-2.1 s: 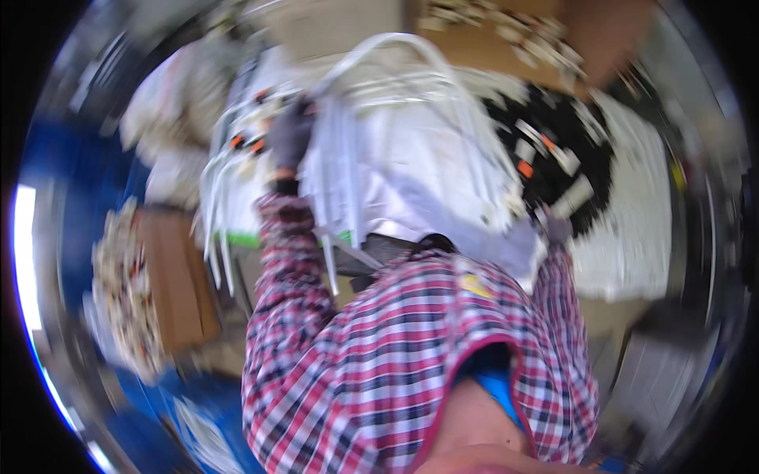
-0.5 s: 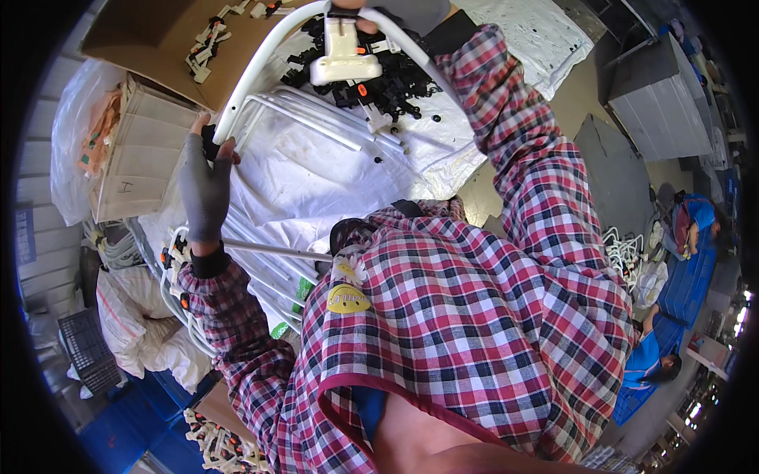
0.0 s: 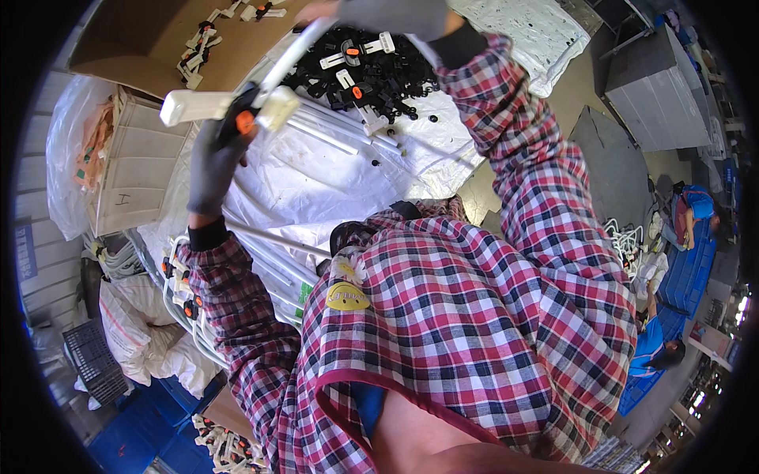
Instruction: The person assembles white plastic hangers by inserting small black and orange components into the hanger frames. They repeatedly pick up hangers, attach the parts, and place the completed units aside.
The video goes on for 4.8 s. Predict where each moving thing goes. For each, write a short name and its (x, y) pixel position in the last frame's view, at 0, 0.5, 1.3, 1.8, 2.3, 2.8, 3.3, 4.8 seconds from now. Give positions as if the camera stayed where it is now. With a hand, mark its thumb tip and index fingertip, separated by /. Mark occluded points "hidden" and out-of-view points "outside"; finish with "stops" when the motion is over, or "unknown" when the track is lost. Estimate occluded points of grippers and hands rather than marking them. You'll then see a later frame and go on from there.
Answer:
white U-shaped hanger frame: (263, 92) (169, 212) (170, 192) (164, 216) (161, 213) (236, 108) (294, 74) (299, 78)
cream and black clamp with orange button: (238, 115) (166, 234) (167, 211) (164, 238) (160, 235) (209, 131) (274, 81) (281, 78)
small black plastic sleeve: hidden hidden (409, 99) (419, 99) (425, 103) (293, 17) (300, 69) (300, 75)
left hand: (249, 132)/(244, 120) (178, 230)/(171, 223) (179, 207)/(175, 206) (176, 229)/(167, 218) (174, 233)/(173, 227) (221, 145)/(221, 114) (284, 113)/(287, 60) (285, 102)/(293, 68)
right hand: (307, 33)/outside (410, 108)/(405, 102) (419, 94)/(401, 95) (421, 98)/(397, 90) (422, 120)/(420, 122) (304, 35)/(320, 18) (310, 64)/(328, 45) (311, 73)/(304, 53)

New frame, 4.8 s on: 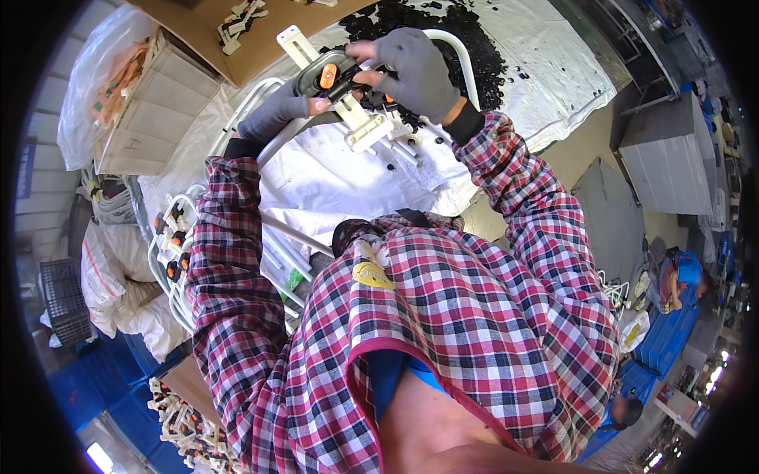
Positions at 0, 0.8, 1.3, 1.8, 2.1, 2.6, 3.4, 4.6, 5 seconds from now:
white U-shaped hanger frame: (344, 83) (307, 54) (160, 293) (184, 270) (186, 272) (193, 268) (193, 268) hidden hidden
cream and black clamp with orange button: (328, 78) (291, 49) (159, 306) (175, 283) (179, 288) (184, 279) (184, 279) hidden hidden
white U-shaped hanger frame: hidden (237, 125) (237, 125) (237, 125) (235, 110) (257, 104) (308, 94) (203, 145) (161, 218)
left hand: (329, 104)/(340, 71) (256, 198)/(210, 185) (226, 264)/(213, 269) (256, 277)/(238, 275) (262, 273)/(235, 277) (235, 279)/(220, 298) (192, 250)/(189, 282) (223, 141)/(225, 150) (184, 224)/(187, 229)
right hand: (358, 82)/(356, 60) (458, 115)/(458, 129) (329, 221)/(318, 211) (390, 149)/(395, 138) (357, 130)/(366, 140) (426, 102)/(417, 131) (490, 164)/(500, 179) (452, 124)/(455, 125) (425, 128)/(423, 121)

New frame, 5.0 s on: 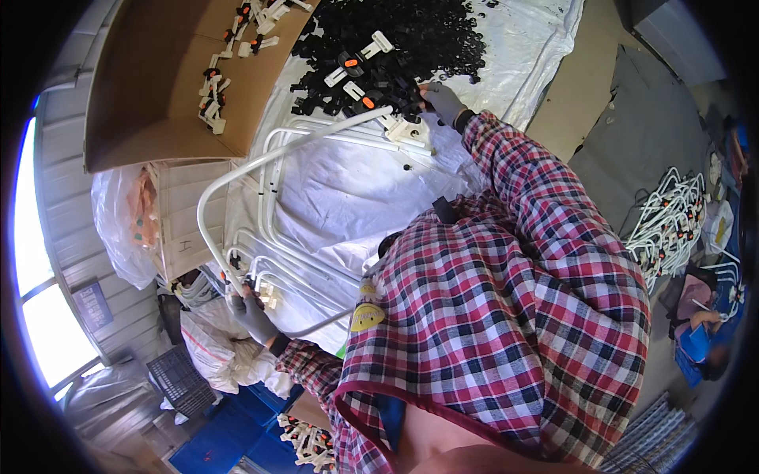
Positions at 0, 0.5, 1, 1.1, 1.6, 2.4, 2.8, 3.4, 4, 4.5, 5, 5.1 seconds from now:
white U-shaped hanger frame: (232, 280) (235, 256) (262, 170) (275, 144) (248, 287) (238, 262) (234, 260) (247, 197) (264, 178) (227, 212) (229, 259) (230, 253)
cream and black clamp with orange button: (369, 102) (369, 102) (369, 102) (367, 102) (361, 102) (374, 97) (353, 110) (220, 132) (242, 137) (223, 237) (231, 281) (229, 274)
small black plastic sleeve: (420, 95) (421, 98) hidden hidden hidden hidden hidden (235, 222) (250, 203) hidden hidden hidden
left hand: (244, 285)/(249, 287) (240, 257)/(241, 252) (268, 180)/(244, 161) (268, 165)/(247, 144) (256, 296)/(258, 295) (239, 272)/(243, 270) (233, 265)/(224, 257) (242, 215)/(220, 199) (261, 198)/(231, 179) (235, 234)/(230, 229) (240, 276)/(228, 270) (238, 269)/(229, 264)
right hand: (420, 95)/(416, 89) (417, 103)/(409, 104) (269, 119)/(267, 112) (268, 149)/(256, 147) (378, 121)/(384, 111) (383, 119)/(378, 115) (356, 116)/(352, 102) (215, 116)/(238, 101) (256, 145)/(245, 128) (362, 65)/(364, 63) (401, 116)/(405, 108) (402, 112)/(402, 103)

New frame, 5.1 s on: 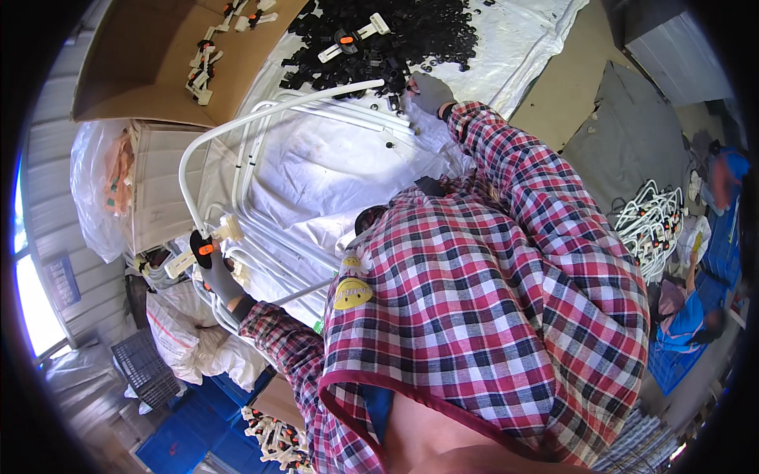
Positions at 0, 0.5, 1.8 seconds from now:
white U-shaped hanger frame: (203, 230) (201, 239) (208, 173)
cream and black clamp with orange button: (204, 249) (203, 258) (200, 190)
left hand: (215, 243)/(204, 238) (214, 251)/(208, 246) (214, 193)/(218, 190)
right hand: (409, 94)/(410, 85) (398, 97)/(401, 88) (342, 85)/(325, 49)

